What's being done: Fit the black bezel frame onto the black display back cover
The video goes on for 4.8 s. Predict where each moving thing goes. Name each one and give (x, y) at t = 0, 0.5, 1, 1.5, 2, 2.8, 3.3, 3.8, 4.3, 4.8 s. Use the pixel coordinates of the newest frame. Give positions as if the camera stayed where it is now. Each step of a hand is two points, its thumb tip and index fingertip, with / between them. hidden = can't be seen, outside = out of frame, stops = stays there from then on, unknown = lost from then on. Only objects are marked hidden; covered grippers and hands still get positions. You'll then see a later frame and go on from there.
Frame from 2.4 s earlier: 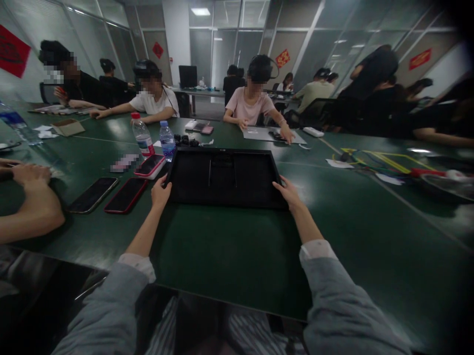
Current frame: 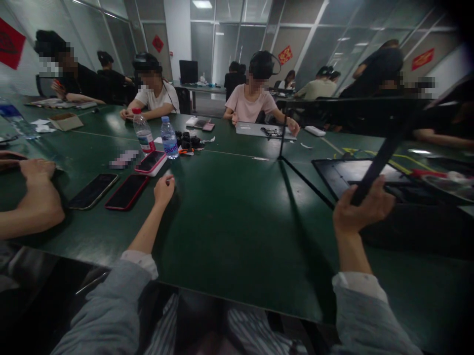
black bezel frame: (344, 148) (244, 163) (229, 178) (229, 182) stops
left hand: (172, 179)/(173, 177) (182, 177)/(175, 168) (173, 181)/(173, 178) (174, 184)/(175, 181) (176, 185)/(175, 181) (180, 183)/(177, 179) stops
right hand: (350, 190)/(381, 175) (303, 188)/(315, 176) (282, 196)/(287, 182) (282, 197)/(283, 186) (285, 197)/(283, 187) (283, 196)/(282, 187) stops

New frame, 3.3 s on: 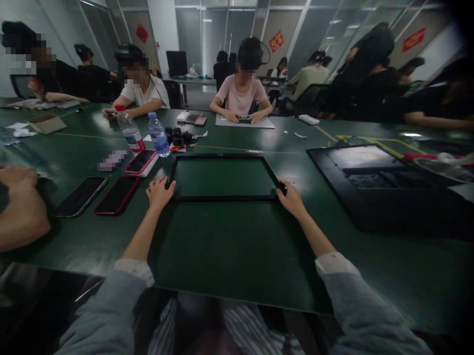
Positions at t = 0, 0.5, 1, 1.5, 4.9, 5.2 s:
black bezel frame: (224, 177) (223, 176) (223, 177) (222, 177) (230, 163) (228, 164)
left hand: (173, 182)/(169, 178) (173, 182)/(169, 177) (172, 183)/(169, 177) (173, 181)/(171, 176) (191, 188)/(187, 184) (191, 188)/(187, 183)

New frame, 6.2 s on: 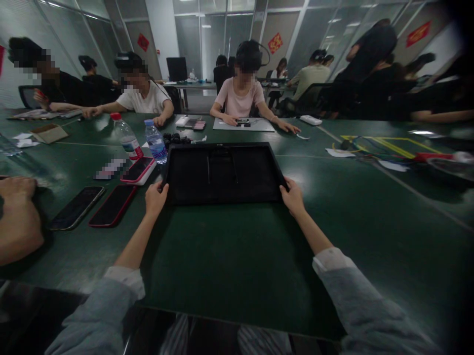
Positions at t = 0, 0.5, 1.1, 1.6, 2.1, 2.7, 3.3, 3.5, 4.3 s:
black bezel frame: (222, 174) (221, 174) (221, 174) (221, 174) (221, 173) (222, 182) (230, 186) (231, 185) (235, 189)
black display back cover: (222, 175) (221, 175) (221, 175) (221, 175) (221, 174) (222, 183) (230, 187) (231, 186) (235, 190)
left hand: (167, 185)/(163, 180) (176, 186)/(169, 174) (189, 192)/(185, 180) (187, 192)/(183, 180) (170, 185)/(164, 179) (165, 183)/(161, 186) (172, 186)/(165, 188) (172, 188)/(165, 188) (169, 183)/(165, 180)
right hand: (279, 185)/(281, 176) (272, 185)/(278, 171) (255, 190)/(257, 175) (255, 190)/(257, 179) (275, 191)/(287, 179) (287, 192)/(294, 185) (291, 196)/(294, 185) unknown

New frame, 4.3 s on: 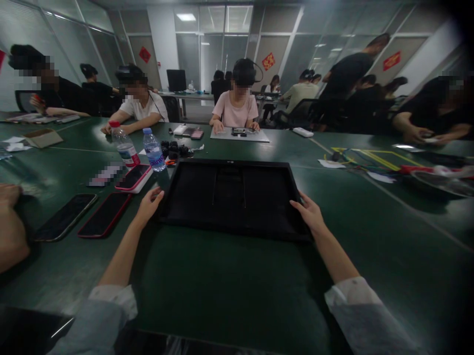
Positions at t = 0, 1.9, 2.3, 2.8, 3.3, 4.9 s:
black bezel frame: (232, 198) (322, 160) (240, 179) (219, 185) (221, 194) (221, 192)
black display back cover: (232, 199) (378, 201) stops
left hand: (165, 191)/(162, 188) (165, 194)/(163, 189) (168, 191)/(157, 180) (161, 193)/(163, 192) (168, 198)/(167, 194) (185, 216)/(179, 211)
right hand: (289, 201)/(293, 190) (327, 202)/(353, 187) (305, 196)/(324, 181) (279, 207)/(279, 194) (281, 208)/(278, 197) (430, 236)/outside

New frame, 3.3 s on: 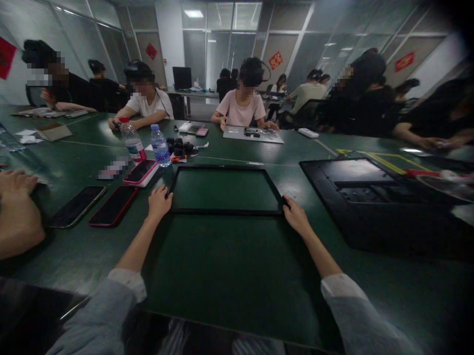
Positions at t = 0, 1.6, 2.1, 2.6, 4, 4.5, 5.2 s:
black bezel frame: (225, 190) (226, 188) (232, 176) (229, 133) (234, 178) (231, 176) (230, 177)
black display back cover: (380, 201) (380, 201) hidden hidden (227, 180) stops
left hand: (174, 192)/(172, 188) (190, 210)/(184, 205) (189, 202)/(183, 200) (181, 189)/(176, 190) (193, 204)/(187, 198) (194, 206)/(189, 200) (189, 195)/(187, 188)
right hand: (284, 206)/(281, 195) (431, 237)/outside unknown

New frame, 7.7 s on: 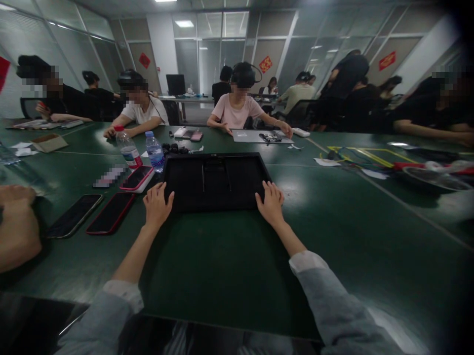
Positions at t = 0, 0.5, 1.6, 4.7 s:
black bezel frame: (216, 181) (216, 181) (215, 182) (339, 159)
black display back cover: (216, 182) (216, 182) (215, 184) (371, 196)
left hand: (172, 194)/(166, 183) (179, 198)/(174, 187) (163, 193)/(158, 185) (162, 196)/(164, 193)
right hand: (258, 194)/(263, 182) (248, 197)/(251, 187) (268, 195)/(279, 185) (330, 200)/(358, 185)

